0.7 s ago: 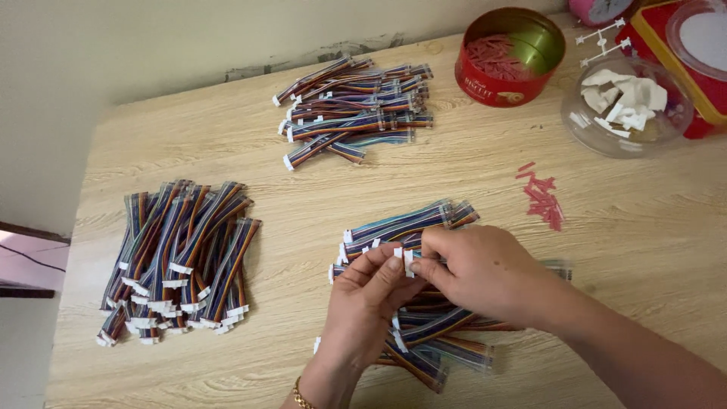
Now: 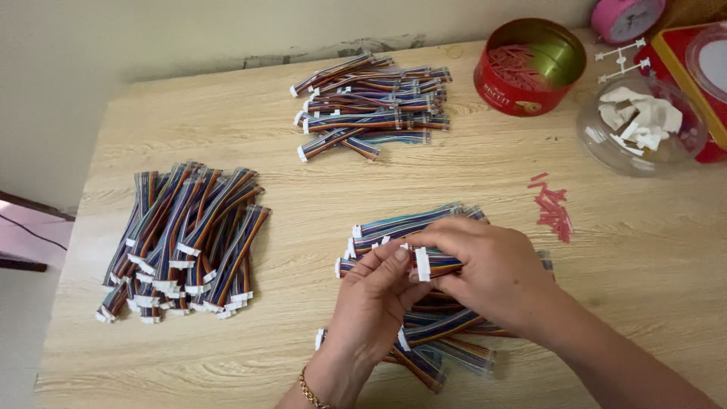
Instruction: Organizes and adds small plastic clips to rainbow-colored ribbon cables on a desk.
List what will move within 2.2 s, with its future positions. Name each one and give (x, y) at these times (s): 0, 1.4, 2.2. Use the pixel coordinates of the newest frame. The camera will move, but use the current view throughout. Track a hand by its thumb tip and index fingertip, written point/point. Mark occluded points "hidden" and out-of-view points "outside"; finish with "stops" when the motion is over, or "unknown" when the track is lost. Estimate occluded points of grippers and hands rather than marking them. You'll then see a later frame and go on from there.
small bunch of rainbow ribbon cables with white connectors: (438, 262) (450, 269) (427, 293)
left hand: (397, 251)/(407, 245) (409, 262)/(421, 251) (420, 271)/(416, 261)

